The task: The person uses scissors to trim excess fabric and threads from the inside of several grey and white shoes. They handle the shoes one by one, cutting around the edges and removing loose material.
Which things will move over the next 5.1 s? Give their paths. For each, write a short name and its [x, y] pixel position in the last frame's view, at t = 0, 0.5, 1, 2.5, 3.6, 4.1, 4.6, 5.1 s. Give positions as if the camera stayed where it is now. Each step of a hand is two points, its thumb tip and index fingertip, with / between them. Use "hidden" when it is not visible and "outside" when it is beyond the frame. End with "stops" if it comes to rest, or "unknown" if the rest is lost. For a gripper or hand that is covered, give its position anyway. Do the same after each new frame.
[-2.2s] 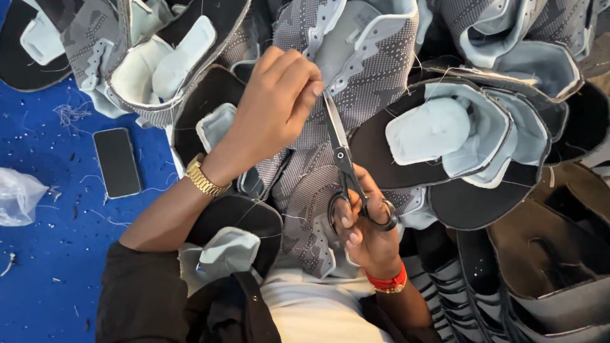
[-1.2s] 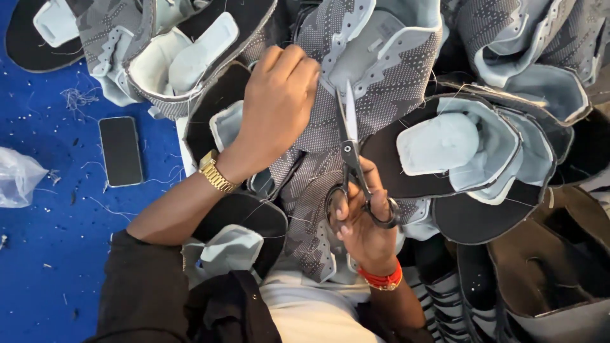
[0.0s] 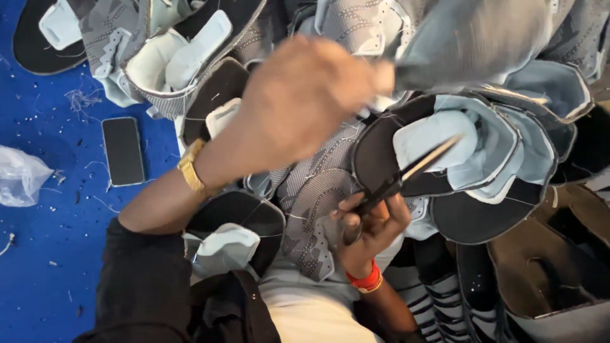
black-handled scissors: [393, 185] [382, 176] [363, 193] [360, 176] [398, 209] [397, 193] [390, 184] [398, 181]
grey knit shoe upper with pale lining: [467, 43] [393, 112] [399, 121] [393, 116] stops
left hand: [346, 87]/[362, 61] [353, 153]/[368, 140] [349, 120]/[358, 114] [344, 107]/[352, 100] [402, 131]/[410, 128] [407, 115]/[422, 110] [411, 114]/[419, 108] [400, 117]/[423, 109]
right hand: [349, 219]/[388, 194] [366, 222]/[390, 183] [383, 240]/[369, 199] [382, 223]/[366, 183] [382, 255]/[398, 216] [417, 244]/[396, 204] [403, 233]/[389, 196] [412, 225]/[396, 194]

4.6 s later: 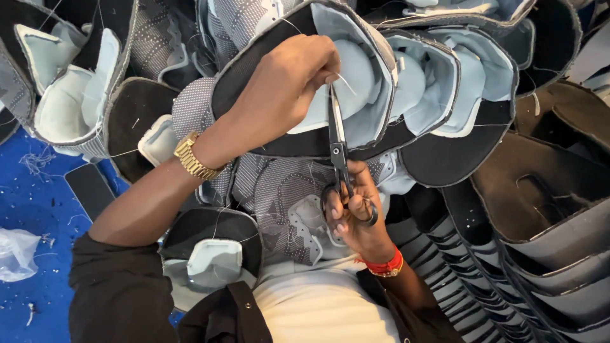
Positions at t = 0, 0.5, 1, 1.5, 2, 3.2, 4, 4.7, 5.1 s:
black-handled scissors: [338, 154] [346, 148] [350, 144] [369, 148] [346, 153] [353, 160] [356, 149] [318, 161] [312, 169]
grey knit shoe upper with pale lining: [310, 81] [309, 82] [309, 82] [305, 85] [306, 83] [307, 88] [303, 88] [288, 100] [293, 101]
left hand: [325, 77]/[327, 68] [317, 83]/[334, 67] [324, 86]/[324, 73] [332, 90]/[326, 76] [321, 75]/[322, 73] [314, 73]/[316, 62] [272, 128]/[276, 124] [259, 162]/[250, 117] [249, 147]/[247, 111]
right hand: [361, 201]/[344, 166] [369, 191]/[350, 162] [380, 188]/[354, 158] [388, 198]/[376, 159] [379, 193]/[353, 163] [369, 206]/[358, 166] [343, 198]/[362, 160] [315, 206]/[331, 170] [315, 220]/[327, 180]

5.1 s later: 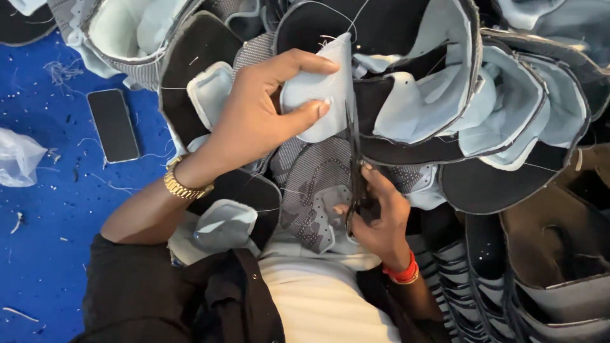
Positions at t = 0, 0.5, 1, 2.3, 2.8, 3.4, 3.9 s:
black-handled scissors: [355, 152] [351, 162] [347, 160] [333, 173] [357, 155] [358, 142] [354, 146]
left hand: [320, 108]/[332, 68] [322, 109]/[320, 76] [317, 85]/[313, 77] [310, 69]/[312, 53] [329, 97]/[325, 56] [329, 88]/[328, 44] outside
right hand: [340, 205]/[370, 168] [352, 223]/[356, 171] [348, 215]/[354, 169] [346, 229]/[338, 177] [349, 211]/[365, 159] [333, 182]/[366, 144] [347, 181]/[363, 141]

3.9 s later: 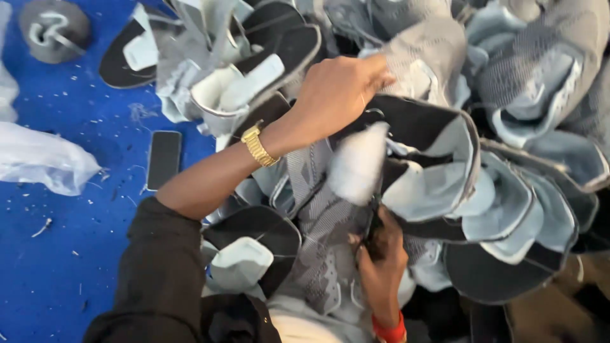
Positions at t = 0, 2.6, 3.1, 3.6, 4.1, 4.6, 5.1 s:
black-handled scissors: [374, 214] hidden hidden [566, 110] [563, 114] [564, 124] [536, 96]
grey knit shoe upper with pale lining: [410, 157] hidden [414, 20] [455, 65] [463, 62] [473, 58] [471, 35]
left hand: [389, 86]/[370, 86] outside [348, 43]/outside [392, 35]/[427, 28] [369, 11]/[369, 34] [405, 51]/outside [400, 56]/outside
right hand: [362, 244]/[383, 212] [441, 117]/[454, 82] [402, 118]/[442, 74] [465, 113]/[544, 87] [473, 114]/[529, 97] [476, 116]/[546, 98] [453, 104]/[521, 86]

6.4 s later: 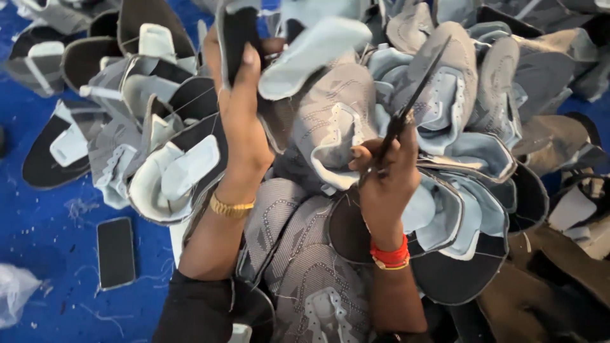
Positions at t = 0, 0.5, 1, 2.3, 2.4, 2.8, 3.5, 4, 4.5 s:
black-handled scissors: [396, 126] [350, 164] [307, 171] [314, 165] [311, 160] [350, 148] [326, 170] [345, 163] [414, 165]
grey knit shoe upper with pale lining: [286, 52] [265, 60] [274, 53] [277, 51] [276, 51] [264, 62] [246, 57] [311, 60] hidden
left hand: [254, 56]/[239, 17] [242, 56]/[215, 23] [259, 58]/[223, 28] [268, 66]/[228, 32] [270, 67]/[232, 30] [244, 58]/[245, 36] [217, 86]/[218, 40] [242, 54]/[264, 45] [190, 37]/[214, 15]
right hand: [364, 149]/[407, 118] [331, 219]/[351, 142] [334, 232]/[296, 167] [349, 219]/[303, 164] [343, 216]/[301, 164] [341, 212]/[340, 145] [305, 219]/[326, 157] [330, 186]/[343, 157] [382, 185]/[426, 173]

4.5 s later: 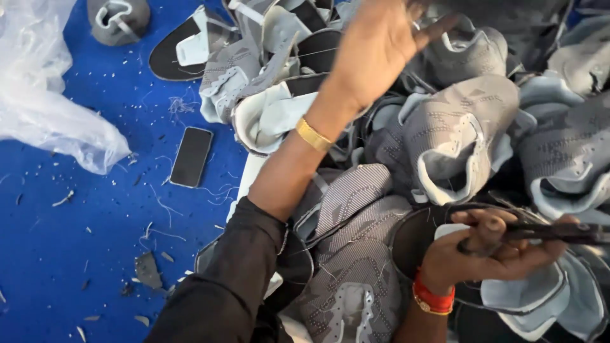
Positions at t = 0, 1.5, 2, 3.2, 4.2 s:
black-handled scissors: [543, 232] [533, 248] [514, 254] [517, 188] [479, 290]
grey knit shoe upper with pale lining: [567, 152] [606, 191] outside [504, 71] [482, 207]
left hand: outside outside outside [476, 61]/[491, 33] [441, 203]/[425, 239]
right hand: [489, 232]/[552, 247] [492, 233]/[550, 245] [474, 239]/[525, 247] [550, 244]/[495, 186] [477, 287]/[495, 280]

